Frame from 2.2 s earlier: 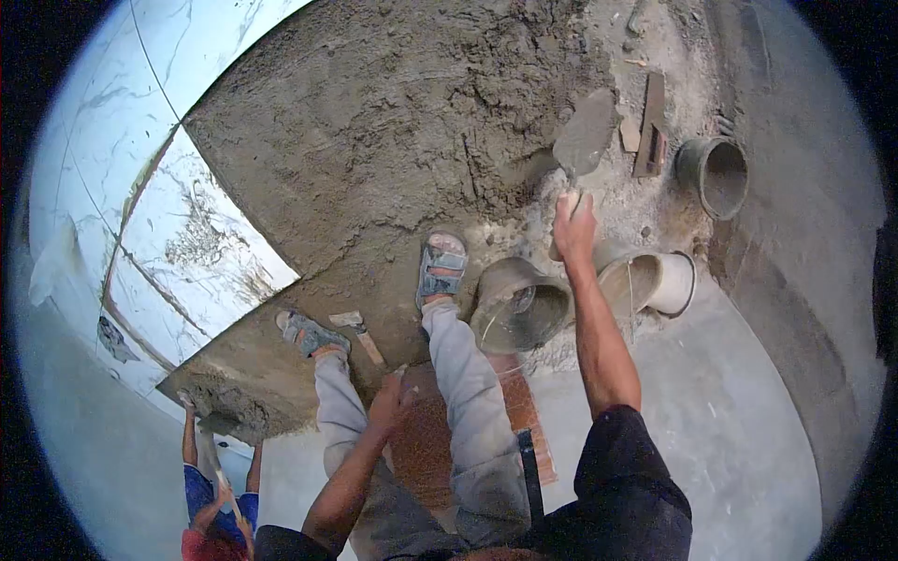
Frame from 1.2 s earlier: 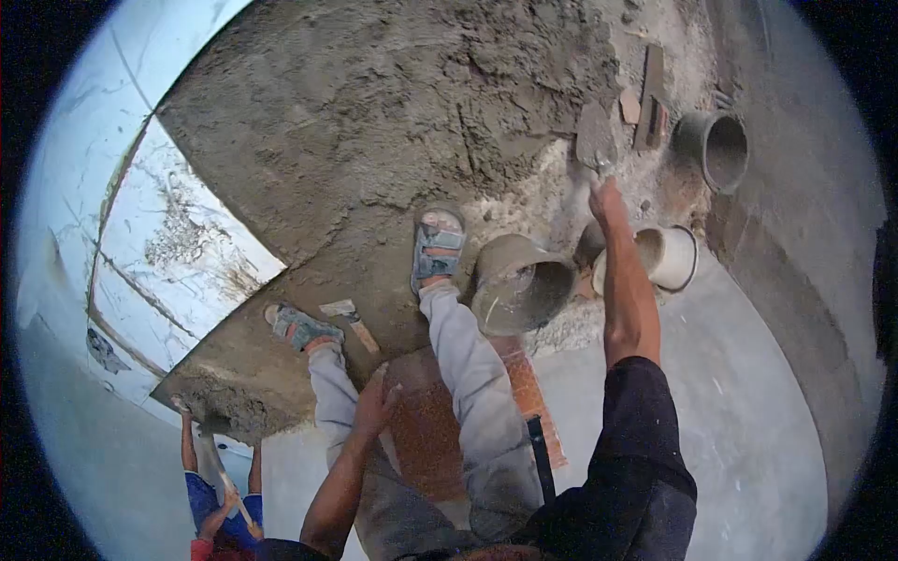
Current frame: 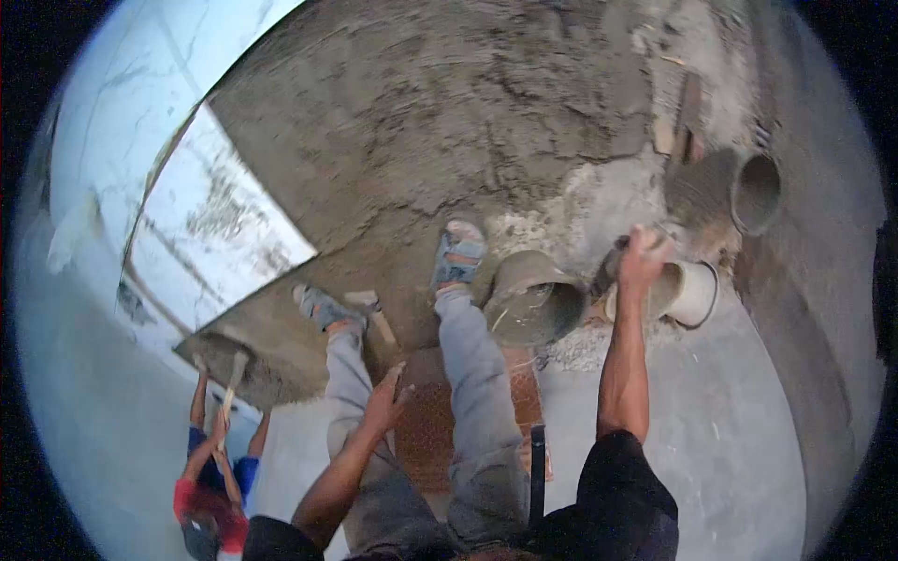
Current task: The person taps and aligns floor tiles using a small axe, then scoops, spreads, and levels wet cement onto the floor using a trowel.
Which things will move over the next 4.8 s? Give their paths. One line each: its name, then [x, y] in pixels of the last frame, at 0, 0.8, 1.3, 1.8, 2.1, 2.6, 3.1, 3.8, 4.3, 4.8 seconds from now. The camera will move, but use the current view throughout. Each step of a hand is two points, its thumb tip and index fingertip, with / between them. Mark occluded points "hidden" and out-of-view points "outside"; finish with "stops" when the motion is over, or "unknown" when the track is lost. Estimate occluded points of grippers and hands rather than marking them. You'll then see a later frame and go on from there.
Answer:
metal trowel with wooden handle: [665, 233] [437, 410] [365, 505] [393, 512] [376, 474] [509, 65] [424, 71] [461, 69] [342, 73] [449, 98]
left hand: [408, 385]/[400, 360] [348, 501]/[348, 479] [301, 522]/[300, 514] [316, 543]/[321, 537] [307, 501]/[310, 485] [271, 319]/[264, 289] [282, 343]/[275, 314] [282, 346]/[274, 316] [297, 317]/[288, 288] [302, 313]/[295, 282]
right hand: [635, 218]/[652, 221] [421, 458]/[441, 444] [372, 547]/[380, 537] outside/[420, 546] [383, 523]/[399, 505] [478, 123]/[504, 111] [431, 121]/[449, 99] [477, 109]/[492, 99] [358, 96]/[367, 85] [463, 118]/[485, 102]

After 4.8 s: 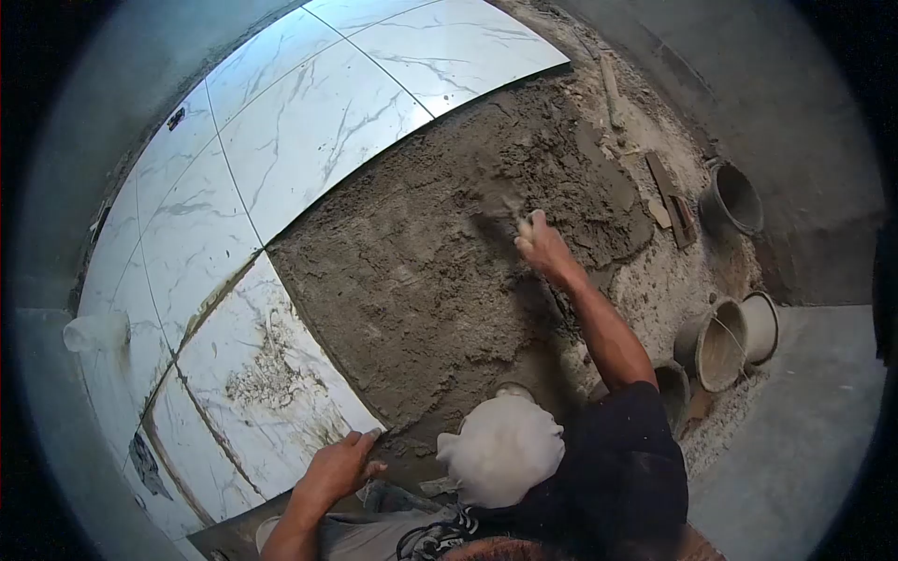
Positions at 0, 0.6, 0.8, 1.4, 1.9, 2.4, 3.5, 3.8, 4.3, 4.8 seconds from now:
metal trowel with wooden handle: [505, 222] [578, 131] [556, 142] [541, 124] [576, 113] [551, 111] [498, 132] [491, 135] [539, 176] [536, 135]
left hand: [383, 466]/[373, 431] [301, 372]/[272, 335] stops
right hand: [522, 233]/[532, 219] [579, 149]/[585, 146] [565, 153]/[570, 152] [554, 155]/[559, 145] [589, 134]/[594, 133] [563, 125]/[568, 121] [537, 150]/[538, 144] [518, 157]/[520, 149] [556, 191]/[560, 183] [547, 173]/[553, 167]

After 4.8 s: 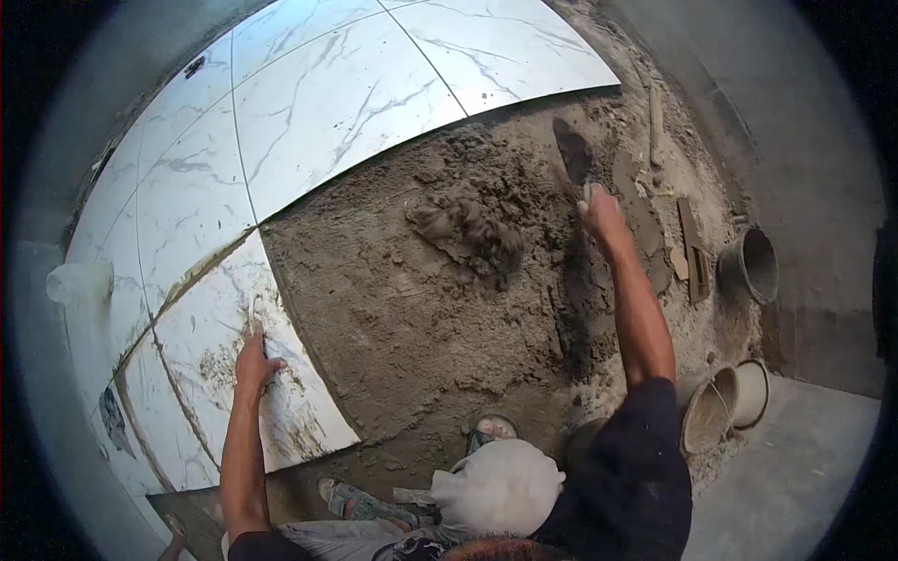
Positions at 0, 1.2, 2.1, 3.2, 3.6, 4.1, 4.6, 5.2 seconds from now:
metal trowel with wooden handle: [577, 160] [483, 257] [467, 223] [480, 246] [452, 295] [598, 258] [620, 197] [564, 274]
left hand: [281, 363]/[255, 320] [281, 362]/[253, 315] [282, 361]/[256, 318] [283, 362]/[256, 319] [279, 362]/[259, 321] [281, 407]/[266, 361] [294, 405]/[277, 358] [293, 408]/[277, 358]
right hand: [580, 204]/[587, 199] [480, 300]/[490, 277] [487, 249]/[501, 247] [507, 267]/[488, 279] [466, 311]/[450, 321] [586, 300]/[593, 297] [625, 222]/[635, 224] [583, 313]/[592, 311]

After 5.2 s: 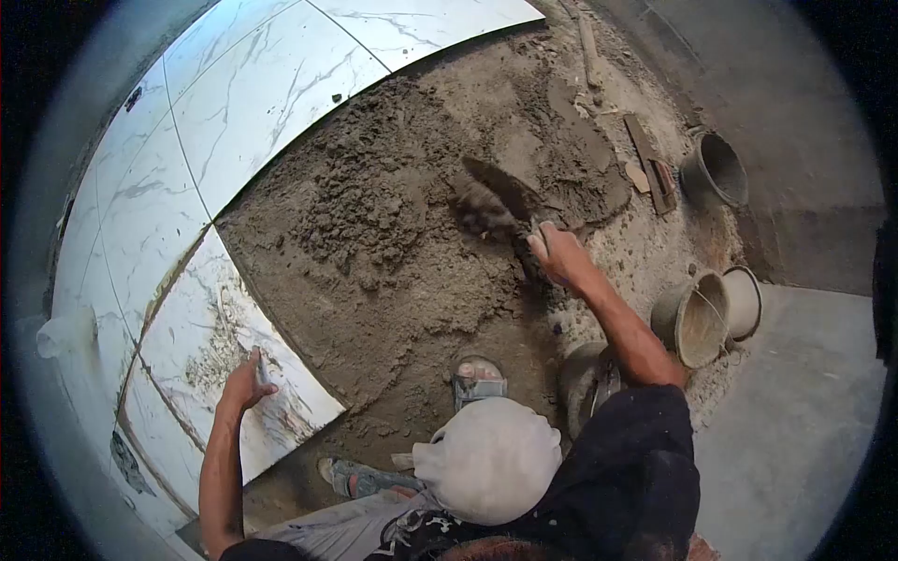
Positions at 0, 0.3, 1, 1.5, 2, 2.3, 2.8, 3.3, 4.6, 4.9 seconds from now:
metal trowel with wooden handle: [508, 195] [509, 208] [466, 234] [440, 266] [386, 251] [389, 183] [356, 197] [374, 157] [254, 251] [282, 215]
right hand: [536, 230]/[547, 228] [520, 246]/[532, 243] [510, 245]/[515, 234] [473, 306]/[486, 300] [400, 277]/[392, 295] [393, 223]/[411, 219] [376, 225]/[395, 216] [386, 188]/[398, 182] [262, 257]/[267, 278] [301, 215]/[316, 214]

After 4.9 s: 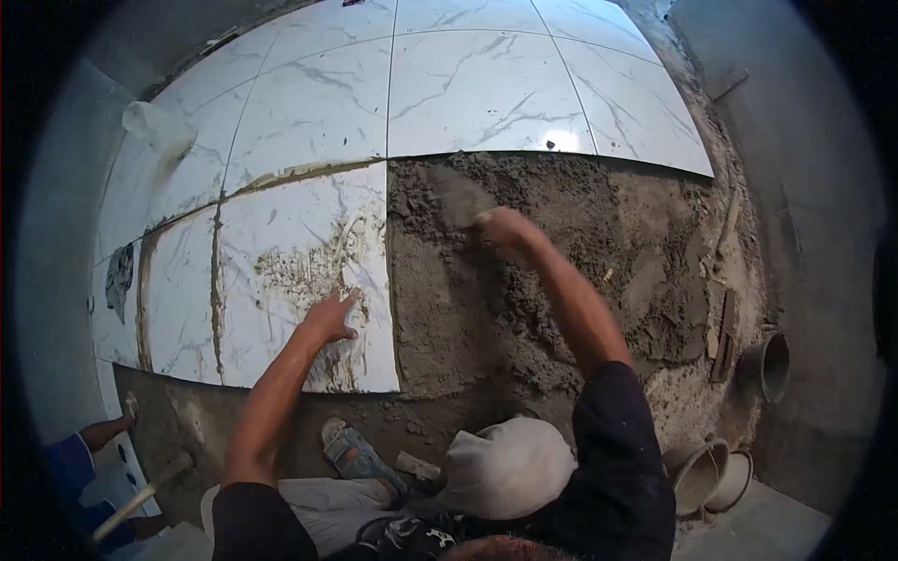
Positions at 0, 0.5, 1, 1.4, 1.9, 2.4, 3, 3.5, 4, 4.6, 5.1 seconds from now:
metal trowel with wooden handle: [464, 203] [492, 196] [508, 193] [585, 205] [572, 245] [481, 200] [441, 204] [463, 285] [451, 224] [449, 382] [555, 290]
left hand: [353, 336]/[354, 287] [352, 333]/[354, 287] [354, 334]/[354, 287] [354, 334]/[355, 287] [354, 332]/[356, 286] [354, 333]/[355, 286] [360, 333]/[355, 290] [352, 336]/[352, 294] [343, 528]/[359, 475] [319, 487]/[326, 433] [320, 488]/[342, 433]
right hand: [483, 216]/[490, 223] [502, 207]/[493, 221] [525, 203]/[536, 217] [591, 212]/[585, 224] [558, 285]/[573, 283] [493, 245]/[506, 233] [472, 226]/[481, 212] [499, 308]/[500, 296] [485, 233]/[491, 229] [479, 385]/[491, 382] [560, 309]/[573, 314]

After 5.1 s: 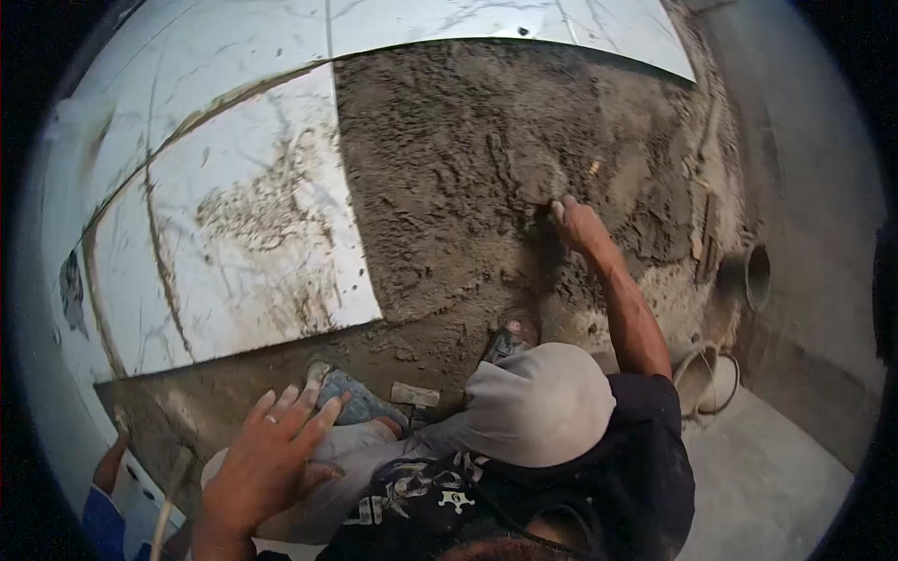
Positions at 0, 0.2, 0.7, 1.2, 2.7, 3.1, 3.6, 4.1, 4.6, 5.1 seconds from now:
metal trowel with wooden handle: [543, 185] [590, 212] [587, 261] [749, 205] [673, 262] [658, 183] [645, 145] [642, 169] [660, 144] [666, 179]
left hand: [332, 472]/[337, 400] [327, 470]/[339, 398] [339, 455]/[360, 382] [344, 447]/[363, 368] [350, 420]/[373, 342] [357, 407]/[384, 330] [371, 377]/[379, 306] [354, 348]/[347, 285] [363, 337]/[345, 282] [364, 352]/[347, 291]
right hand: [552, 205]/[564, 211] [592, 237]/[589, 249] [600, 285]/[605, 291] [695, 216]/[706, 224] [647, 277]/[650, 280] [636, 204]/[647, 207] [623, 168]/[634, 168] [656, 202]/[658, 201] [663, 163]/[664, 170] [683, 192]/[672, 196]

